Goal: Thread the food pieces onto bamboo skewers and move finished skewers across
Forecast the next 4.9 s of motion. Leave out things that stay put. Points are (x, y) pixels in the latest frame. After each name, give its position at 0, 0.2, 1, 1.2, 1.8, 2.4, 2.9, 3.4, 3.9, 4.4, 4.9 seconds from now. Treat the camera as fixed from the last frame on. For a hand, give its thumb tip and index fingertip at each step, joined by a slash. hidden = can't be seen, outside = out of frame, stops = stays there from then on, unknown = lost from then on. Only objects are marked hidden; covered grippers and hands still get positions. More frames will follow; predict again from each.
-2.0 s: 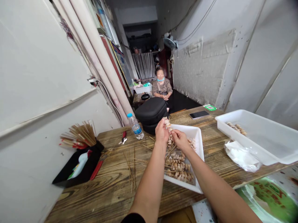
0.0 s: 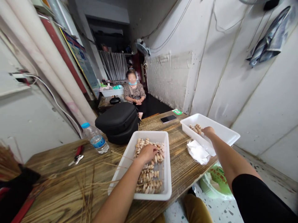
bamboo skewer with meat pieces: (198, 129) (198, 129) (167, 117) (149, 125) (144, 127) (141, 130) (139, 132) (138, 133) (137, 137) (140, 137) (166, 123)
left hand: (157, 152)/(158, 153) (157, 152)/(158, 154) (157, 143)/(159, 142) (150, 132)/(153, 130) (145, 129)/(148, 130) (139, 127)/(144, 128) (136, 127)/(140, 126) (133, 126)/(137, 126) (132, 126)/(137, 127) (136, 126)/(139, 128) (155, 143)/(157, 142)
right hand: (201, 131)/(202, 132) (199, 130)/(200, 132) (170, 126)/(168, 126) (153, 133)/(151, 133) (145, 136)/(143, 137) (143, 139)/(140, 141) (142, 141)/(138, 143) (141, 142)/(138, 144) (140, 144)/(138, 149) (141, 143)/(138, 146) (165, 131)/(165, 131)

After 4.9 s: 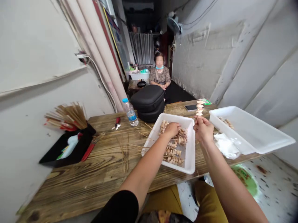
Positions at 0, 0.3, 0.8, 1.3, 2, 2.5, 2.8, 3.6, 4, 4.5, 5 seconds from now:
bamboo skewer with meat pieces: (200, 109) (202, 119) (193, 123) (188, 123) (195, 120) (186, 111) (182, 121) (178, 124) stops
left hand: (181, 128)/(183, 127) (187, 136)/(184, 137) (185, 135)/(186, 132) (186, 134)/(185, 134) (182, 138)/(180, 138) (183, 119)/(182, 119) (176, 115)/(174, 114) (176, 114)/(175, 113) (178, 115)/(175, 114) (178, 114)/(177, 116) (177, 116)/(178, 117)
right hand: (197, 116)/(196, 117) (199, 126)/(198, 127) (190, 130)/(190, 131) (185, 130)/(186, 131) (192, 127)/(192, 127) (183, 117)/(182, 118) (181, 124)/(179, 126) (180, 131)/(178, 132) stops

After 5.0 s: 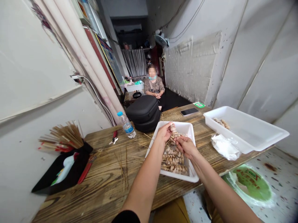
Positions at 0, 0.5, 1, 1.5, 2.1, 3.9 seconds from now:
bamboo skewer with meat pieces: (174, 132) (176, 124) (176, 126) (169, 128) (172, 124) (230, 124)
left hand: (172, 123)/(172, 123) (170, 118)/(174, 118) (172, 120)/(173, 117) (165, 118)/(166, 118) (174, 121)/(175, 121) (180, 140)/(183, 142)
right hand: (175, 138)/(175, 140) (177, 133)/(176, 138) (177, 134)/(176, 137) (174, 139)/(175, 140) (177, 136)/(177, 137) (235, 124)/(235, 125)

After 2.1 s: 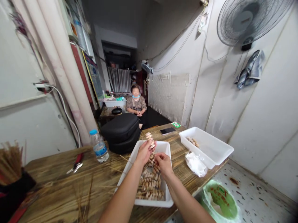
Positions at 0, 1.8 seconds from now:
bamboo skewer with meat pieces: (150, 142) (198, 141)
left hand: (152, 140)/(153, 139) (157, 159)/(160, 161)
right hand: (154, 155)/(154, 156) (201, 141)/(202, 142)

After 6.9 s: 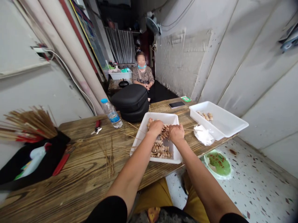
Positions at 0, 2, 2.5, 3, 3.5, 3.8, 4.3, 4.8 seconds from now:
bamboo skewer with meat pieces: (166, 130) hidden (177, 114) (168, 117) (157, 120) stops
left hand: (162, 127)/(163, 129) (155, 138)/(157, 134) (163, 130)/(162, 131) (160, 114)/(160, 115) (155, 110)/(156, 111) stops

